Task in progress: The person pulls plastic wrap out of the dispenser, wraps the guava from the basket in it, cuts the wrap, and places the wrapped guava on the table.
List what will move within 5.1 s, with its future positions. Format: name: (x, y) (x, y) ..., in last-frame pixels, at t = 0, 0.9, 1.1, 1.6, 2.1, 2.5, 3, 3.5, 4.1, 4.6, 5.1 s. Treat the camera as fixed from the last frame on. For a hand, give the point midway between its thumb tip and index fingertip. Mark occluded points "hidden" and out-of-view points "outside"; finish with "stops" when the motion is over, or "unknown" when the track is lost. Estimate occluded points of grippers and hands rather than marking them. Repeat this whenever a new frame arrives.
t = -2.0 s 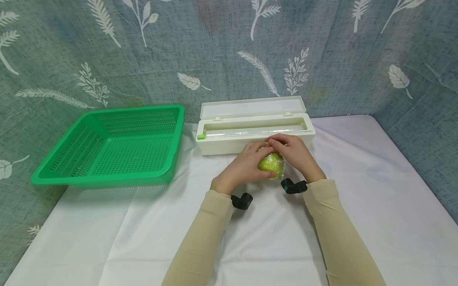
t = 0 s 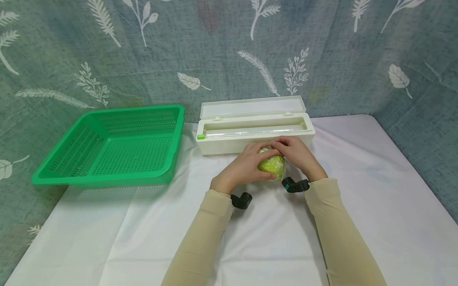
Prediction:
left hand: (270, 164) (269, 161) (268, 160) (267, 159) (267, 159) (268, 159) (267, 157) (265, 155) (262, 158) (249, 159) (247, 160)

